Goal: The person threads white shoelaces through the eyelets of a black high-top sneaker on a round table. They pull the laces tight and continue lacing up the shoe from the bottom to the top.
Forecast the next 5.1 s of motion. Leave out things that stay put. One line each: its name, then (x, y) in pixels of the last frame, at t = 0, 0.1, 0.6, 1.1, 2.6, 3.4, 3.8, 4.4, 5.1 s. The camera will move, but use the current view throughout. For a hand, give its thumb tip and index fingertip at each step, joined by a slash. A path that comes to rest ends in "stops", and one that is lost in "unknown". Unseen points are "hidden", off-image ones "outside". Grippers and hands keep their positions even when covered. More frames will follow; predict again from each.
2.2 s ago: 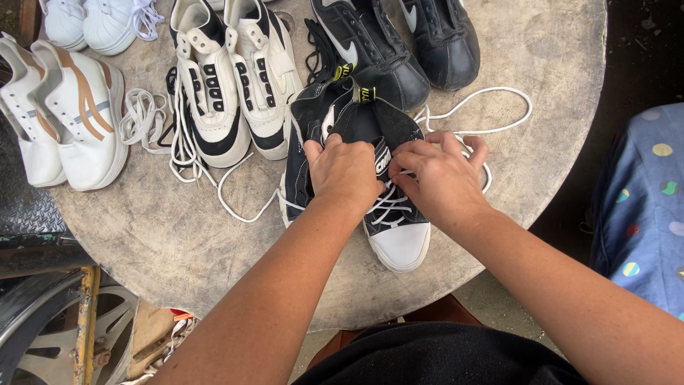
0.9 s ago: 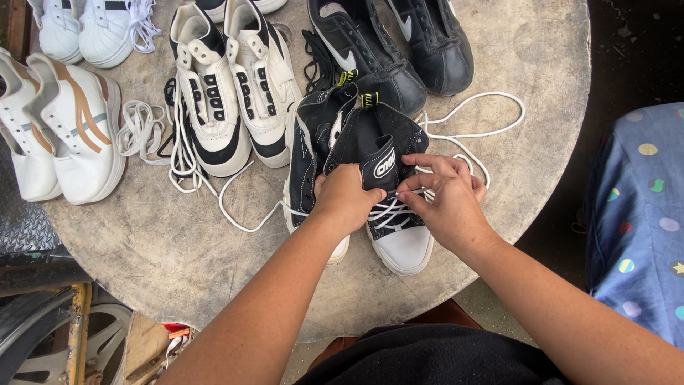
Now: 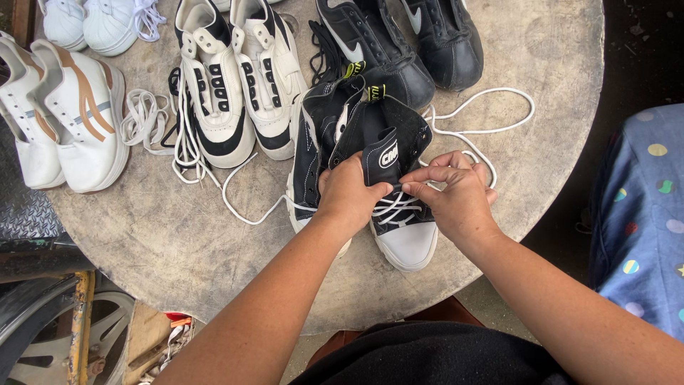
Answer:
white shoelace: (395, 204) (396, 203) (397, 204) (395, 208) (396, 206) (402, 204) (400, 202) (383, 199) (355, 194)
left hand: (389, 187)/(376, 160) (388, 186)/(375, 159) (388, 184)/(379, 168) (388, 183)/(374, 171) (387, 186)/(368, 155) (390, 188)/(387, 190) (388, 190)/(385, 184) (354, 159)/(351, 159) (269, 140)/(236, 102)
right hand: (403, 192)/(403, 188) (404, 191)/(403, 188) (405, 196)/(408, 191) (403, 199)/(402, 196) (402, 188)/(417, 143) (401, 183)/(428, 150) (392, 186)/(416, 153) (417, 164)/(409, 142) (418, 157)/(373, 128)

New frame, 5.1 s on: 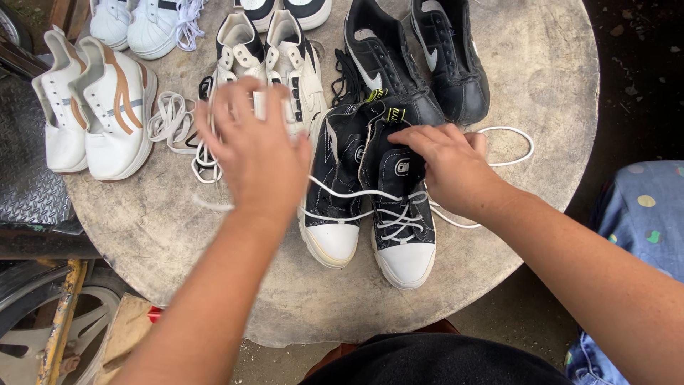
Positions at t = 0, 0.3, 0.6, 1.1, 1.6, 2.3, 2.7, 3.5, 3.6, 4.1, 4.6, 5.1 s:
black high-top sneaker with white toe cap: (400, 198) (399, 200) (392, 200) (386, 198) (388, 200) (396, 202) (398, 204) (397, 203) (397, 202) (406, 206) (409, 202) (414, 209)
white shoelace: (374, 197) (399, 218) (381, 199) (372, 198) (376, 205) (382, 209) (389, 216) (376, 212) (377, 211) (386, 219) (397, 213) (410, 223)
left hand: (302, 139)/(282, 101) (381, 195)/(383, 193) (336, 165)/(330, 162) (332, 171)/(327, 161) (363, 232)/(352, 216) (358, 219)/(360, 230) (378, 228)/(379, 237) (374, 225)/(372, 241) (374, 225)/(375, 241) (363, 224)/(367, 233) (388, 247)/(381, 226) (392, 223)/(394, 232)
right hand: (433, 171)/(395, 141) (410, 178)/(403, 159) (412, 179)/(402, 158) (404, 174)/(396, 152) (413, 206)/(404, 194) (427, 188)/(427, 176) (411, 244)/(412, 235) (386, 234)/(388, 223) (388, 235)/(390, 227) (412, 235)/(414, 226) (411, 220)/(404, 221) (433, 222)/(422, 210)

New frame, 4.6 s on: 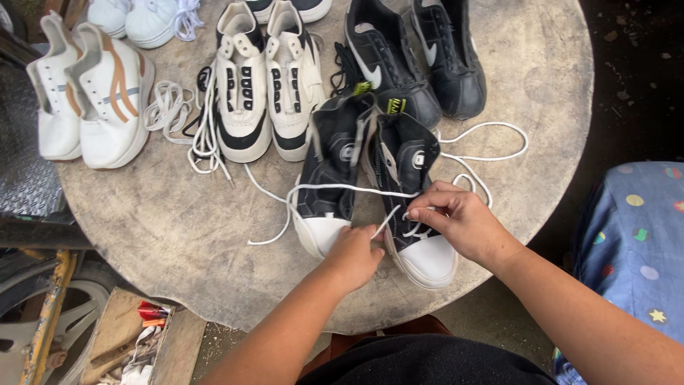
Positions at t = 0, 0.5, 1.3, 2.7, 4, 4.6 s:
black high-top sneaker with white toe cap: (409, 196) (414, 203) (412, 202) (409, 206) (402, 213) (402, 210)
white shoelace: (397, 207) (409, 217) (407, 217) (404, 219) (381, 194) (382, 184)
left hand: (387, 241)/(380, 220) (392, 217)/(394, 227) (397, 226)/(394, 241) (390, 227)/(385, 237) (324, 114)/(306, 155) (353, 161)/(366, 150)
right hand: (411, 214)/(404, 215) (432, 217)/(422, 205) (436, 206)/(441, 201) (416, 214)/(420, 199) (410, 211)/(419, 223) (388, 170)/(376, 191)

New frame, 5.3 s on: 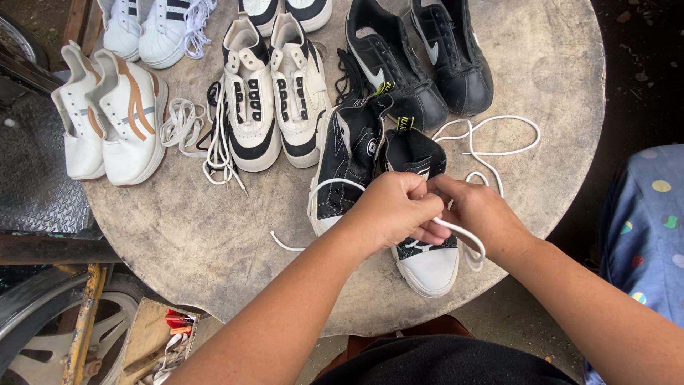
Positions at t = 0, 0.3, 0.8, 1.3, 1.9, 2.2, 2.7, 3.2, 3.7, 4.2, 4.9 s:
black high-top sneaker with white toe cap: (419, 206) (425, 201) (425, 199) (419, 200) (415, 195) (416, 195) (413, 195) (414, 194) (418, 192) (418, 197) (413, 197)
white shoelace: (440, 227) (427, 223) (430, 219) (417, 219) (427, 222) (424, 221) (420, 219) (419, 218) (428, 217) (423, 226) (412, 219)
left hand: (441, 197)/(429, 208) (413, 214)/(418, 206) (404, 211)/(411, 201) (408, 211)/(403, 211) (405, 200)/(414, 190) (400, 200)/(403, 196) (403, 204)/(396, 199) (404, 207)/(400, 207) (423, 196)/(414, 169) (409, 191)/(405, 152) (404, 196)/(416, 162)
right hand: (441, 209)/(434, 197) (436, 209)/(435, 201) (436, 212)/(431, 203) (433, 217)/(426, 205) (430, 189)/(420, 141) (420, 178)/(414, 158) (410, 181)/(399, 165) (416, 188)/(407, 167) (431, 169)/(429, 136) (439, 220)/(419, 195) (421, 212)/(412, 205)

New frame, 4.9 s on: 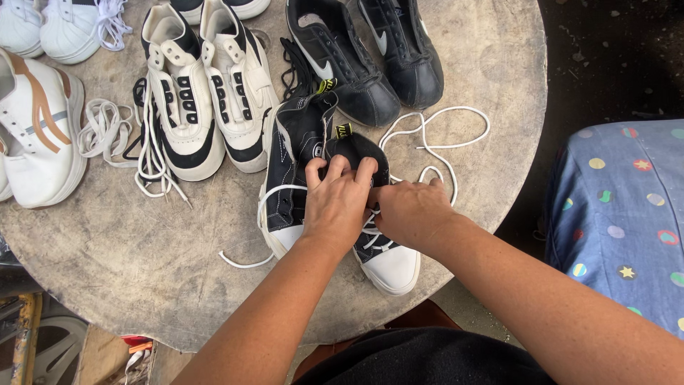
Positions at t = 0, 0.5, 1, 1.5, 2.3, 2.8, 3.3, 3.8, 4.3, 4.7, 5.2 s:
white shoelace: (373, 231) (380, 231) (382, 233) (388, 232) (385, 233) (389, 233) (381, 230) (379, 230) (381, 228) (384, 236) (382, 236)
left hand: (363, 208)/(372, 171) (368, 209)/(372, 157) (374, 242)/(361, 229) (371, 226)/(370, 223) (377, 233)/(373, 222) (369, 220)/(365, 219) (369, 221)/(364, 219) (364, 226)/(364, 219) (364, 220)/(365, 201) (370, 207)/(366, 166) (372, 202)/(367, 171)
right hand: (381, 224)/(372, 215) (380, 226)/(376, 209) (386, 230)/(386, 216) (398, 228)/(390, 218) (388, 229)/(391, 215) (393, 231)/(389, 216) (386, 225)/(381, 213) (381, 221)/(378, 211) (384, 214)/(383, 207) (383, 219)/(385, 212) (387, 218)/(389, 215)

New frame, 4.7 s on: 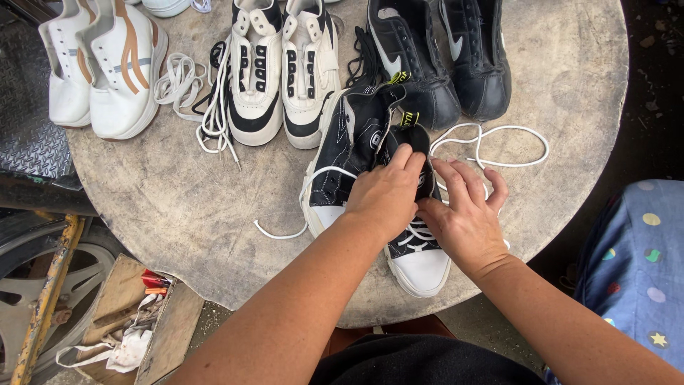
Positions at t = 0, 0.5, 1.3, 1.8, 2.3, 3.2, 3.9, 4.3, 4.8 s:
black high-top sneaker with white toe cap: (414, 205) (413, 204) (417, 203) (416, 203) (400, 208) (406, 210) (400, 210) (405, 210) (400, 214)
white shoelace: (417, 233) (415, 232) (419, 227) (452, 193) (473, 183) (428, 213) (409, 221) (401, 226) (399, 229)
left hand: (410, 202)/(416, 161) (413, 198)/(414, 167) (408, 200)/(424, 165) (398, 200)/(422, 162) (383, 201)/(404, 169) (388, 207)/(419, 159) (390, 211)/(387, 170) (388, 226)/(376, 212) (389, 215)/(378, 219)
right hand: (420, 217)/(423, 210) (424, 217)/(427, 214) (432, 221)/(437, 217) (540, 145)/(542, 158) (608, 69)/(657, 34) (461, 188)/(467, 213) (425, 221)/(431, 236) (406, 220)/(424, 231) (416, 214)/(426, 228)

